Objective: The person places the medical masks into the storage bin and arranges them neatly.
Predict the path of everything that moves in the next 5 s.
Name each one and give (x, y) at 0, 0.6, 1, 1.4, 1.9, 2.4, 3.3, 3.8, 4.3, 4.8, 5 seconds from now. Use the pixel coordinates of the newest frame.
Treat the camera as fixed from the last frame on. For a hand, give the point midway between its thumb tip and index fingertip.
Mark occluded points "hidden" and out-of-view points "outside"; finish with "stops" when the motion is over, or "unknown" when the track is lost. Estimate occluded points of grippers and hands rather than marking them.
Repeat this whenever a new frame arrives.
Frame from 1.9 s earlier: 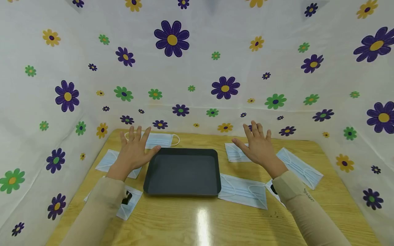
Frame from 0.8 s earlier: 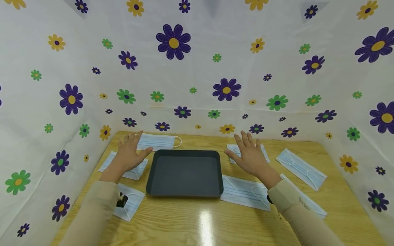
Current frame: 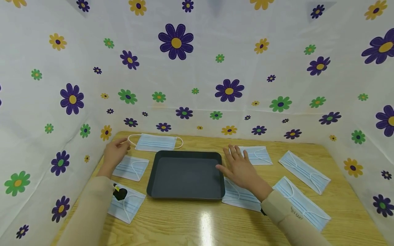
left hand: (131, 139) (127, 140) (130, 139) (133, 137) (137, 139) (141, 142) (142, 141) (143, 140) (141, 141) (140, 138) (138, 137)

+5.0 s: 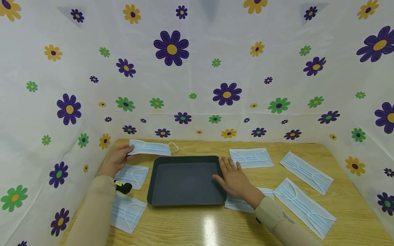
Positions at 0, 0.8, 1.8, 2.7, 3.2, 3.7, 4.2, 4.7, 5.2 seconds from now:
light blue medical mask: (150, 148) (152, 149) (176, 160) (189, 181) (189, 182) (192, 183) (192, 183) (189, 182) (189, 182)
left hand: (137, 144) (138, 146) (162, 154) (173, 173) (175, 172) (201, 171) (195, 174) (169, 160) (138, 156)

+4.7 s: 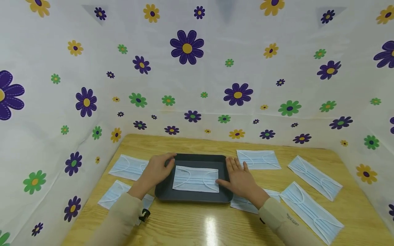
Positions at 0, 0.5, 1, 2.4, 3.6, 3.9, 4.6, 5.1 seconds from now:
light blue medical mask: (132, 168) (132, 168) (132, 168) (136, 168) (141, 169) (140, 167) (141, 165) (139, 161)
left hand: (178, 157) (148, 152) (134, 151) (117, 158) (129, 160) (128, 157) (130, 154) (127, 150)

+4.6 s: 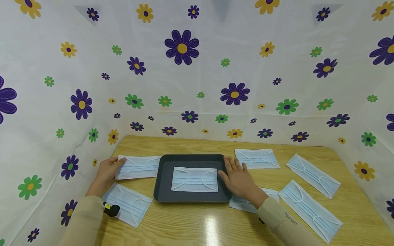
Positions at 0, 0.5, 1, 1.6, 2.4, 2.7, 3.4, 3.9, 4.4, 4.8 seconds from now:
light blue medical mask: (138, 167) (136, 163) (137, 156) (149, 154) (176, 164) (186, 170) (195, 176) stops
left hand: (127, 156) (124, 152) (125, 148) (139, 144) (163, 155) (173, 158) (184, 164) (184, 165) (181, 165) (177, 165)

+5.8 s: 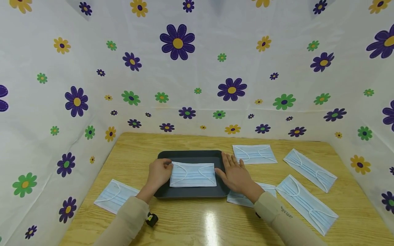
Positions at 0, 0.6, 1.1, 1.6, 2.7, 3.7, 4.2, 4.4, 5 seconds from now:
left hand: (174, 162) (156, 157) (130, 163) (116, 168) (114, 174) (119, 179) (118, 181) (114, 177) (119, 175)

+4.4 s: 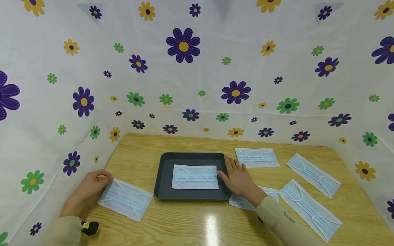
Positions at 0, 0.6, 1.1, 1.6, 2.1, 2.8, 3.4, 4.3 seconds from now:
light blue medical mask: (126, 199) (129, 193) (126, 180) (134, 170) (152, 167) (176, 168) (189, 170) (195, 175)
left hand: (117, 177) (122, 175) (113, 166) (121, 160) (138, 159) (160, 158) (173, 159) (181, 163)

